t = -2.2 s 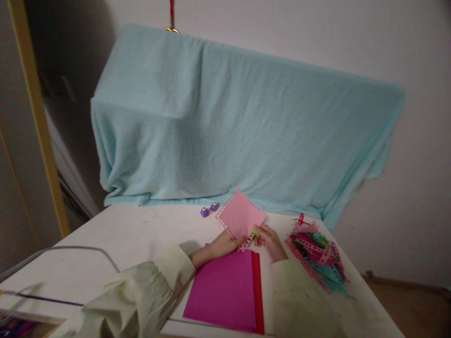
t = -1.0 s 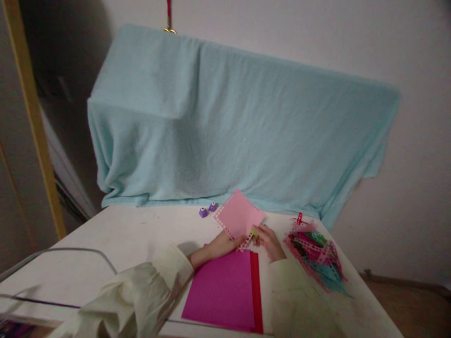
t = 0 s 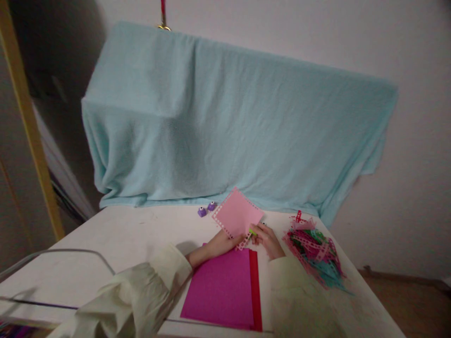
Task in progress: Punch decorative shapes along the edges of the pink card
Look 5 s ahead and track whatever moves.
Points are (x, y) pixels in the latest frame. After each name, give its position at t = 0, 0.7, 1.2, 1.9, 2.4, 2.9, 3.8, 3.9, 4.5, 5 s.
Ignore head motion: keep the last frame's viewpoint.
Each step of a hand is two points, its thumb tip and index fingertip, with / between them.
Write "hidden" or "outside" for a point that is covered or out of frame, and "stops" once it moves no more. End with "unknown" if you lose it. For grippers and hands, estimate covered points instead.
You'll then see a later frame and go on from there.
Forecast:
lime green craft punch: (252, 232) (253, 231) (252, 230) (252, 230) (251, 229) (254, 227) (259, 223) (258, 224) stops
left hand: (245, 236)/(250, 231) (244, 235)/(249, 228) (244, 233)/(247, 228) (244, 234)/(248, 229) (245, 234)/(248, 228) (243, 229)/(238, 242) (244, 233)/(248, 228) (244, 234)/(247, 228) (245, 234)/(246, 236) (246, 236)/(243, 244)

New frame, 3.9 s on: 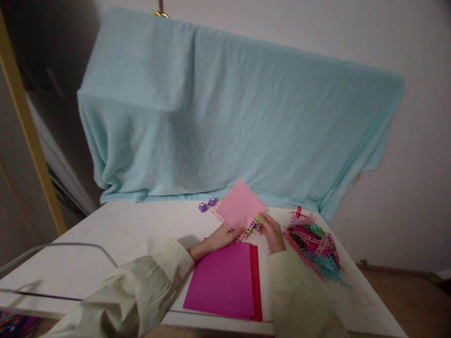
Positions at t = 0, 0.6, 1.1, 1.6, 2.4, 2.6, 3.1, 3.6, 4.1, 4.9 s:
lime green craft punch: (259, 219) (257, 221) (257, 221) (257, 222) (268, 217) (267, 216) (263, 218) (257, 221) (251, 222) (251, 222)
left hand: (245, 229)/(248, 223) (246, 229)/(247, 230) (247, 230)/(244, 239) (244, 224)/(240, 237) (242, 223)/(236, 239) (242, 222)/(235, 239) (242, 221)/(237, 235) unknown
right hand: (260, 215)/(257, 220) (259, 215)/(257, 222) (257, 218)/(257, 226) (256, 218)/(256, 226) (271, 210)/(266, 214) (269, 212)/(265, 212) (266, 213)/(259, 212) (260, 217)/(253, 217) (255, 220)/(248, 217) (254, 220)/(248, 217)

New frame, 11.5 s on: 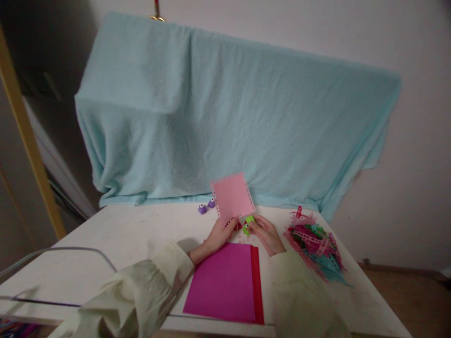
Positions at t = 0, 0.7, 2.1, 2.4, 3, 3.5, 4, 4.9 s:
pink card with punched edges: (233, 197) (240, 201) (242, 203) (243, 206) (255, 226) (246, 215) (246, 219) (239, 210)
left hand: (237, 217)/(239, 227) (238, 219)/(239, 230) (239, 219)/(241, 229) (239, 220)/(241, 231) (240, 226)/(240, 233) (235, 219)/(240, 221) (235, 221)/(239, 224) (241, 227)/(236, 241)

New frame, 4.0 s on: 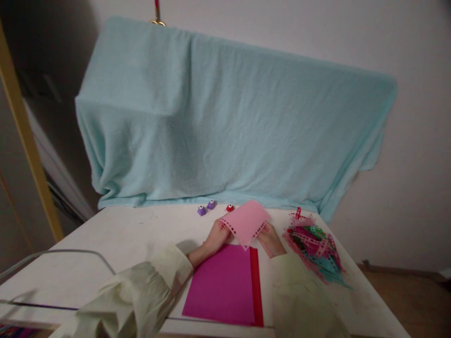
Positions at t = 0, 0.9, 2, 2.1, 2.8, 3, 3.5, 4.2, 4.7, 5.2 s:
pink card with punched edges: (246, 221) (239, 212) (232, 201) (232, 201) (235, 203) (236, 204) stops
lime green craft punch: hidden (252, 222) (244, 225) (244, 225) (244, 226) stops
left hand: (234, 222)/(239, 226) (241, 228)/(236, 243) (237, 220)/(237, 229) (237, 220)/(237, 229) (238, 220)/(241, 222) (238, 221)/(241, 221) (240, 223)/(244, 225) (240, 224)/(245, 221) (240, 224)/(244, 218) (240, 225)/(244, 226)

